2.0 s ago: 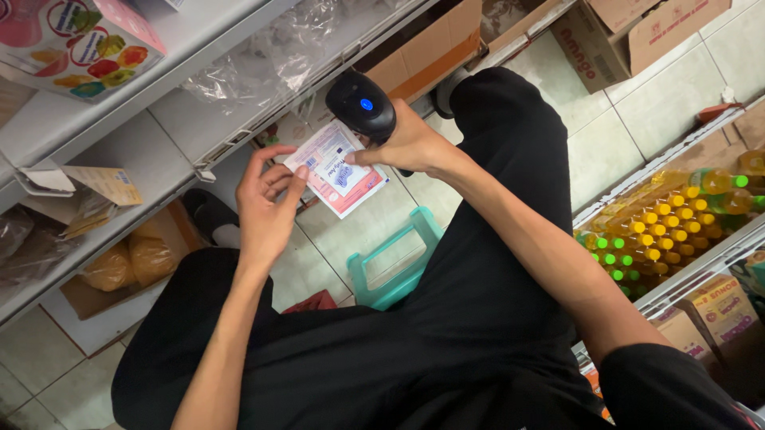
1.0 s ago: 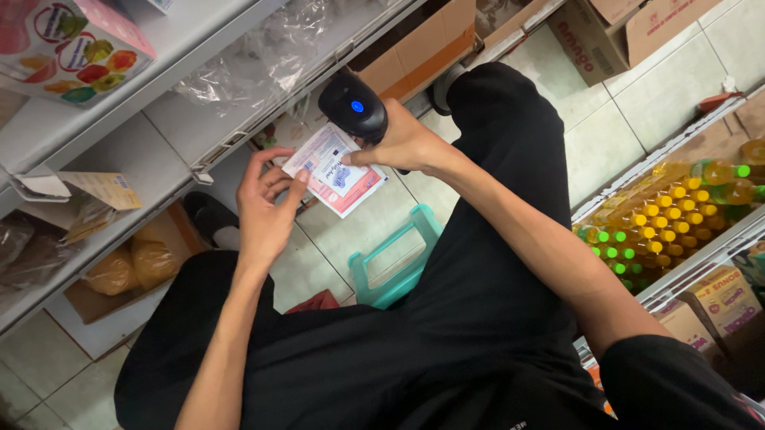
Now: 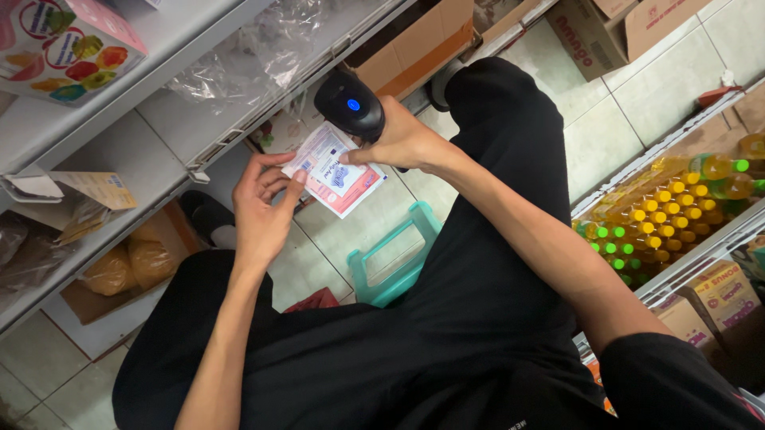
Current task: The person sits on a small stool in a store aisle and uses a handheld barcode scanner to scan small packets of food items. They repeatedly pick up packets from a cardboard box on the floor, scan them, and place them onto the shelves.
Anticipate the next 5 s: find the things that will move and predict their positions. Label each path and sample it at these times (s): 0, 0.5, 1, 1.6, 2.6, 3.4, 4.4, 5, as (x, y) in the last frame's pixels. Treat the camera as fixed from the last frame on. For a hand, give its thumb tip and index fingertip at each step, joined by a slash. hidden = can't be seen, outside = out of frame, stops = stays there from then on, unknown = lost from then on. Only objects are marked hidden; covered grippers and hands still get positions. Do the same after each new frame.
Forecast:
black handheld barcode scanner: (349, 105) (347, 104) (336, 99) (346, 149) (457, 256) hidden outside outside
small stack of pink jelly packets: (333, 170) (333, 169) (316, 163) (342, 206) (397, 286) hidden outside outside
left hand: (305, 175)/(293, 158) (302, 174)/(295, 164) (295, 177)/(260, 141) (332, 273)/(315, 263) (396, 350)/(377, 357) unknown
right hand: (342, 162)/(354, 144) (341, 162)/(354, 142) (331, 154)/(335, 105) (361, 197)/(356, 168) (427, 295)/(424, 268) outside outside outside

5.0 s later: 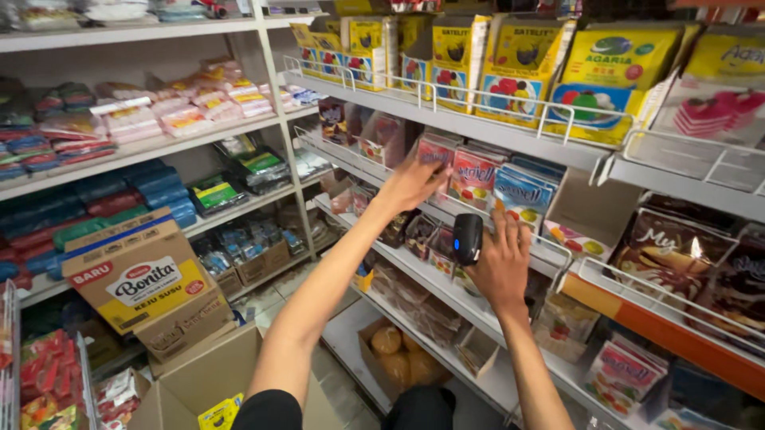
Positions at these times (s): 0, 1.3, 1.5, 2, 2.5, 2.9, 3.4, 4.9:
black handheld barcode scanner: (467, 239) outside outside outside outside outside outside outside
left hand: (448, 173)/(438, 171) outside outside outside outside outside outside outside

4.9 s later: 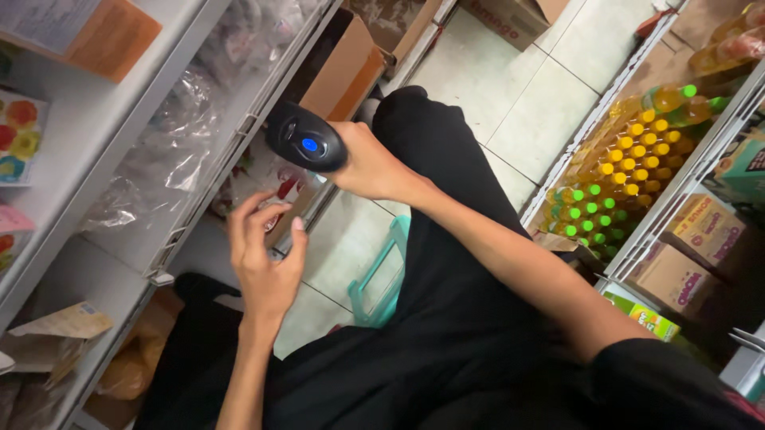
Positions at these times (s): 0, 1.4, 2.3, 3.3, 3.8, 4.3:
black handheld barcode scanner: (305, 139) (274, 139) (301, 140) (341, 132) (341, 144) (303, 183)
pink fruit jelly packet: (306, 179) (271, 197) (266, 195) (68, 180) (51, 206) (14, 252)
left hand: (299, 221)/(284, 205) (268, 194)/(276, 167) (241, 190)/(257, 169) (61, 209)/(39, 203) (36, 212)/outside (122, 278)/(73, 262)
right hand: (320, 163)/(309, 136) (257, 169)/(260, 161) (291, 189)/(296, 164) (324, 152)/(306, 153) (323, 160)/(309, 163) (292, 202)/(284, 203)

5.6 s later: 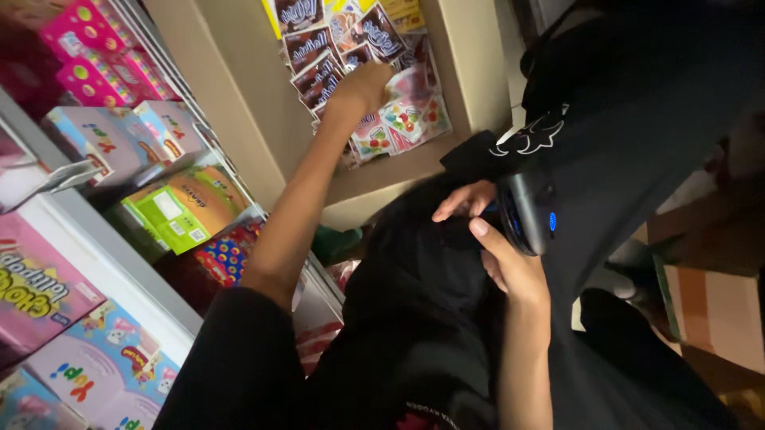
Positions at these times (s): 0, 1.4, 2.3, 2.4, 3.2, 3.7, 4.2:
black handheld barcode scanner: (525, 214) outside outside outside outside outside outside
pink fruit jelly packet: (408, 84) outside outside outside outside outside outside
left hand: (385, 98)/(383, 85) outside outside outside outside outside outside
right hand: (470, 220)/(473, 212) outside outside outside outside stops

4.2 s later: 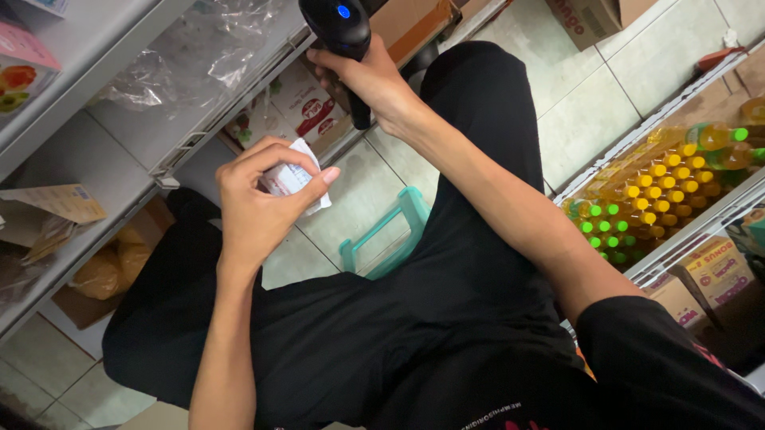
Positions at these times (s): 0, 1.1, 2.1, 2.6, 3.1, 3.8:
black handheld barcode scanner: (337, 23) (336, 27) (305, 72) (302, 110) (311, 113) (314, 122)
pink fruit jelly packet: (296, 178) (305, 180) (276, 131) (233, 127) stops
left hand: (334, 175)/(314, 171) (334, 178)/(322, 173) (291, 146)/(268, 131) (257, 136)/(234, 102) (268, 137)/(240, 93) (275, 142)/(238, 93)
right hand: (311, 55)/(318, 67) (310, 59)/(316, 63) (304, 128)/(299, 108) (304, 148)/(307, 129) (310, 149)/(313, 131) (321, 157)/(321, 139)

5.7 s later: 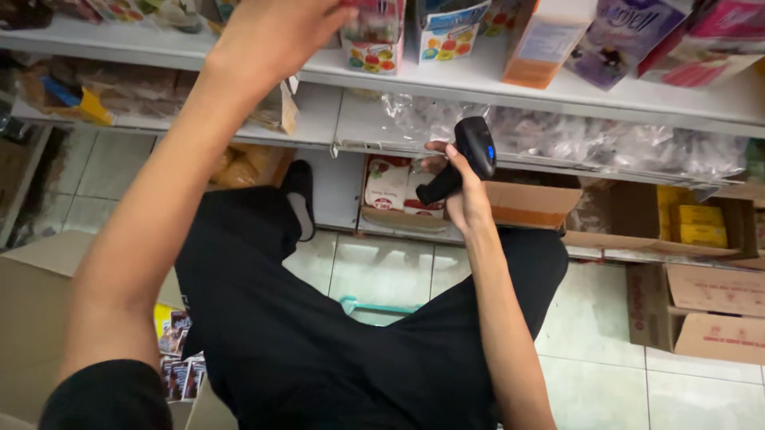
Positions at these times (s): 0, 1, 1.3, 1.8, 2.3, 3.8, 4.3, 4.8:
black handheld barcode scanner: (471, 150) (464, 151) (457, 149) (416, 186) (296, 373) (413, 242) (480, 196) (515, 197)
pink fruit jelly packet: hidden (367, 4) (383, 18) (383, 18) hidden hidden hidden hidden
pink fruit jelly packet: hidden hidden hidden hidden (223, 345) (291, 302) (423, 220) (414, 199)
right hand: (451, 149)/(441, 145) (444, 149)/(435, 146) (435, 151)/(430, 147) (395, 200)/(390, 194) (290, 406)/(292, 404) (394, 269)/(393, 267) (437, 225)/(449, 216) (481, 211)/(485, 211)

